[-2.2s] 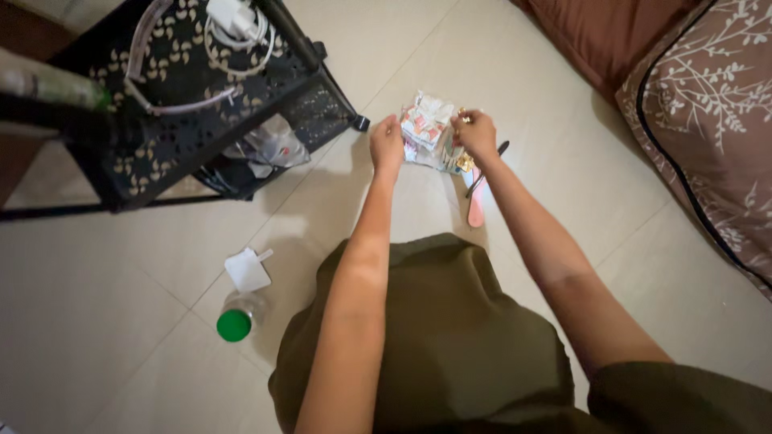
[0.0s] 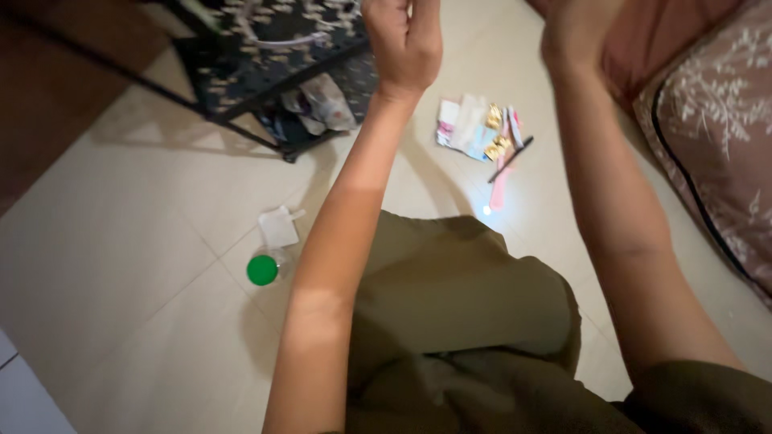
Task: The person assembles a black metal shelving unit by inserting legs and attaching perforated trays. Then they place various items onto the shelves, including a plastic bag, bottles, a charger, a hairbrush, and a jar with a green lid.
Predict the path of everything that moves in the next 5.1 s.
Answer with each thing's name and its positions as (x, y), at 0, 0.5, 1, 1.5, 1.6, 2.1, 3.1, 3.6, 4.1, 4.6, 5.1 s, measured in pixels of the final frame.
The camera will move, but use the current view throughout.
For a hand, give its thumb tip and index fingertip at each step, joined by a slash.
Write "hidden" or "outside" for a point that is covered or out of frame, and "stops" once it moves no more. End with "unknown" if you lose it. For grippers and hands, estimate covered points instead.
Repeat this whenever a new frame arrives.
translucent white pouch: (469, 124) (457, 122) (469, 117) (503, 87) (481, 42) outside outside stops
white printed plastic packet: (448, 123) (448, 123) (436, 109) (418, 99) (398, 119) (247, 109) outside hidden hidden hidden hidden
small light blue packet: (481, 143) (481, 143) (481, 143) (481, 143) (481, 143) (481, 143) (481, 143) (481, 143) (481, 143) (482, 78) (465, 72)
gold foil sachets: (497, 146) (497, 146) (497, 146) (497, 146) (497, 146) (497, 146) (497, 146) (497, 146) (474, 149) (472, 118) (453, 122)
left hand: outside/(422, 8) (421, 129)/(416, 123) (428, 126)/(421, 125) (414, 105)/(422, 83) (398, 107)/(406, 82) (275, 98)/(273, 54) outside (454, 41)/(463, 45) (443, 146)/(434, 132) (449, 151)/(438, 144) (429, 143)/(423, 139)

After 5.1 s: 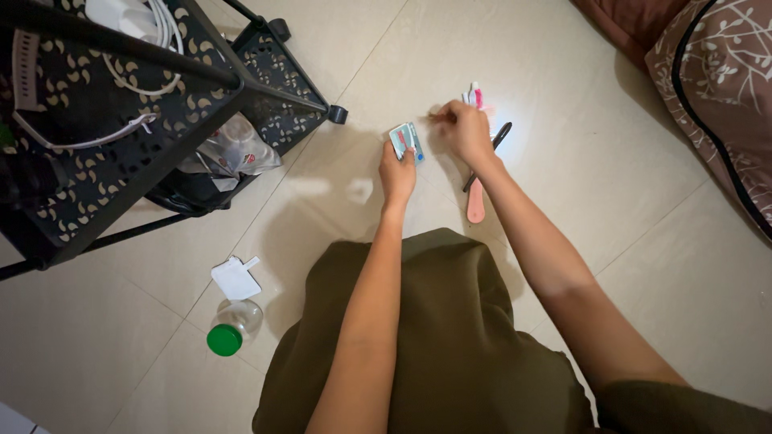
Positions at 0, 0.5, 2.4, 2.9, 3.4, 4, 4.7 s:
small light blue packet: (405, 141) (394, 167) hidden hidden hidden hidden hidden
gold foil sachets: (437, 118) (429, 147) hidden outside stops
small white and pink tube: (476, 95) (476, 95) (476, 95) (476, 95) (476, 95) (471, 75) (477, 28)
left hand: (412, 146)/(405, 142) (420, 151)/(416, 137) (101, 200)/(117, 172) (105, 196)/(124, 175) (273, 75)/(292, 67) (428, 120)/(433, 110) (409, 58)/(431, 48)
right hand: (443, 126)/(445, 115) (429, 156)/(432, 145) unknown

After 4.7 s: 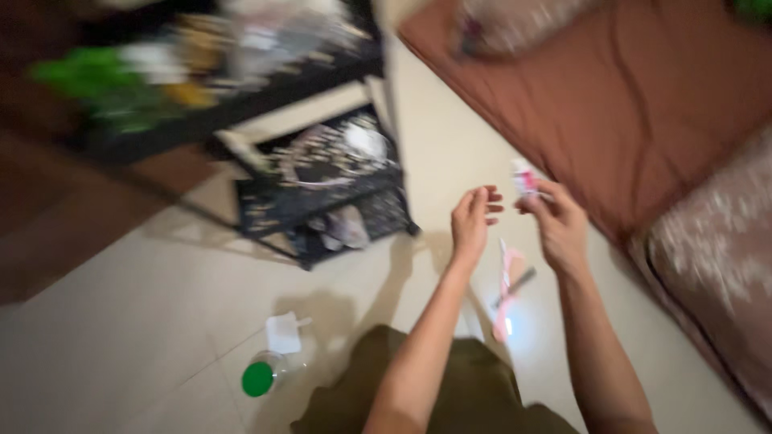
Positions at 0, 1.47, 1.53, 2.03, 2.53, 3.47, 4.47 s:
white toothbrush: (504, 265) (504, 265) (504, 265) (487, 239) (467, 209) hidden (268, 208)
black pen: (515, 287) (515, 287) (515, 287) (515, 287) (515, 287) (515, 287) (511, 266)
left hand: (479, 189)/(491, 188) (436, 168)/(440, 166) (458, 182)/(458, 179) (471, 267)/(471, 261) (436, 223)/(437, 215) (396, 199)/(401, 191) (476, 266)/(469, 260)
right hand: (523, 195)/(522, 181) (541, 187)/(536, 179) (534, 198)/(529, 191) (485, 250)/(491, 254) (472, 223)/(475, 223) (504, 169)/(512, 173) (515, 262)/(515, 267)

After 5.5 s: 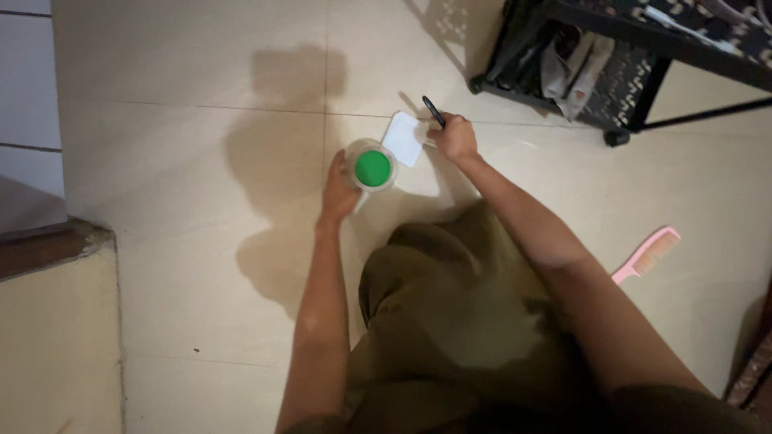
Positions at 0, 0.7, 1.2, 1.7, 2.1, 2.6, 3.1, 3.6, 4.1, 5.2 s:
black pen: (435, 113) (457, 122) outside outside hidden hidden hidden hidden hidden hidden
clear jar with green lid: (372, 168) (375, 138) (406, 116) (432, 104) (637, 122) hidden hidden hidden hidden hidden
left hand: (359, 184)/(342, 150) (396, 164)/(357, 127) (422, 145)/(384, 96) (453, 151)/(399, 86) (609, 255)/(465, 84) unknown
right hand: (429, 133)/(435, 120) (487, 134)/(475, 115) unknown

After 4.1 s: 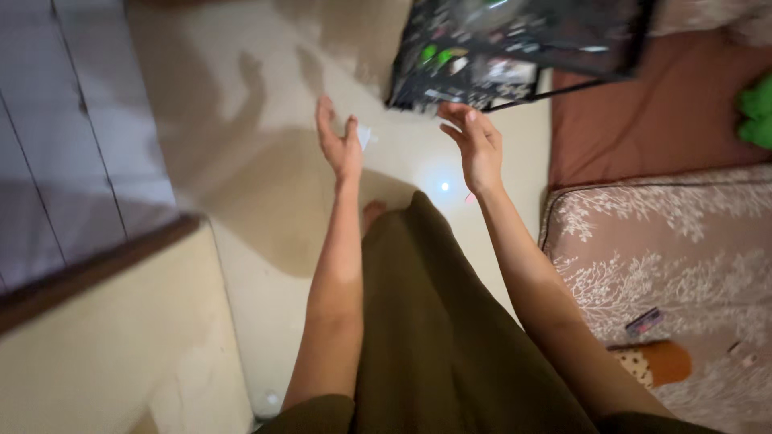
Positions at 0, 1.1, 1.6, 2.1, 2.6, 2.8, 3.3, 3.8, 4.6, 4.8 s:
white square hand mirror: (364, 135) (367, 117) (386, 143) (555, 3) (485, 20) stops
pink comb: (491, 183) (491, 183) (491, 183) (491, 183) (491, 183) (491, 183) (491, 183) (472, 171) (614, 133) (669, 4)
left hand: (353, 118)/(324, 97) (362, 111)/(356, 107) (375, 137)/(371, 130) (501, 42)/(509, 32) (505, 71)/(516, 71) (498, 114)/(502, 119) (444, 162)/(444, 167) (427, 157)/(425, 162) (479, 135)/(488, 135) (453, 46)/(476, 39)
right hand: (472, 116)/(452, 110) (371, 114)/(377, 109) (404, 144)/(405, 139) (587, 22)/(600, 15) (645, 100)/(638, 87) (578, 157)/(577, 148) (468, 193)/(472, 191) (450, 185)/(455, 188) (623, 175)/(625, 172) (696, 84)/(705, 73)

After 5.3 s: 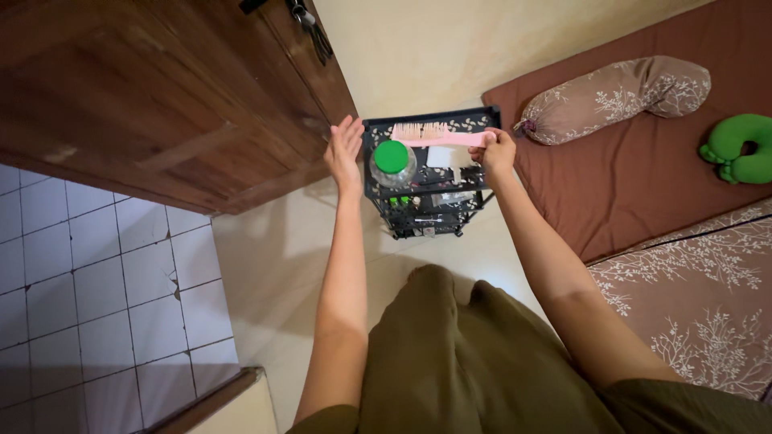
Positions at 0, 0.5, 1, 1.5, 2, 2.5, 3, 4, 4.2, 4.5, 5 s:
pink comb: (440, 136) (423, 17) (423, 17) (423, 17) (423, 17) (423, 17) (423, 17) (423, 17) (423, 17) (423, 17) hidden
black wheeled shelving unit: (432, 169) (431, 158) (424, 147) (423, 135) (425, 87) (422, 95) (419, 87) (412, 81) (412, 81) (417, 119) (417, 119)
left hand: (332, 126)/(349, 115) (351, 163)/(356, 161) (356, 152)/(363, 155) (357, 137)/(363, 142) (363, 88)/(369, 93) (361, 99)/(367, 104) (359, 96)/(366, 102) (352, 87)/(354, 92) (351, 87)/(354, 93) (346, 113)/(350, 116) (362, 176)/(373, 174)
right hand: (488, 129)/(483, 126) (516, 144)/(514, 145) (506, 131)/(497, 129) (505, 115)/(495, 115) (501, 58)/(489, 64) (496, 62)/(482, 66) (498, 58)/(485, 61) (485, 43)/(474, 51) (486, 45)/(474, 52) (523, 60)/(511, 62) (508, 149)/(494, 149)

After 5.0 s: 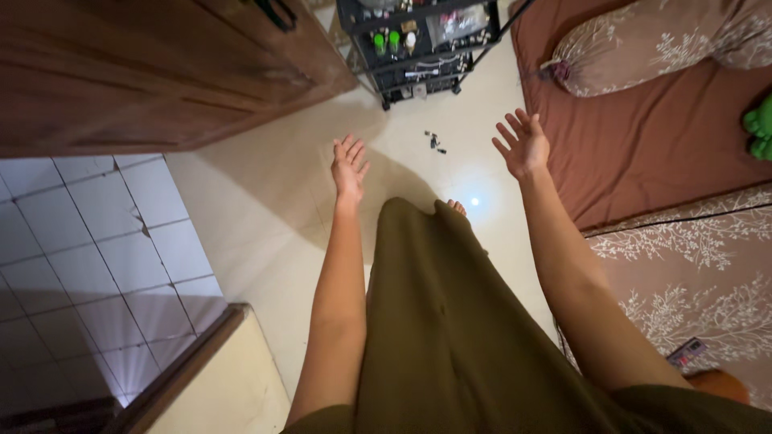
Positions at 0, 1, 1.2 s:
left hand: (335, 144)/(352, 137) (415, 131)/(421, 130) (411, 129)/(418, 127)
right hand: (536, 115)/(516, 110) (448, 129)/(449, 124) (432, 124)/(436, 119)

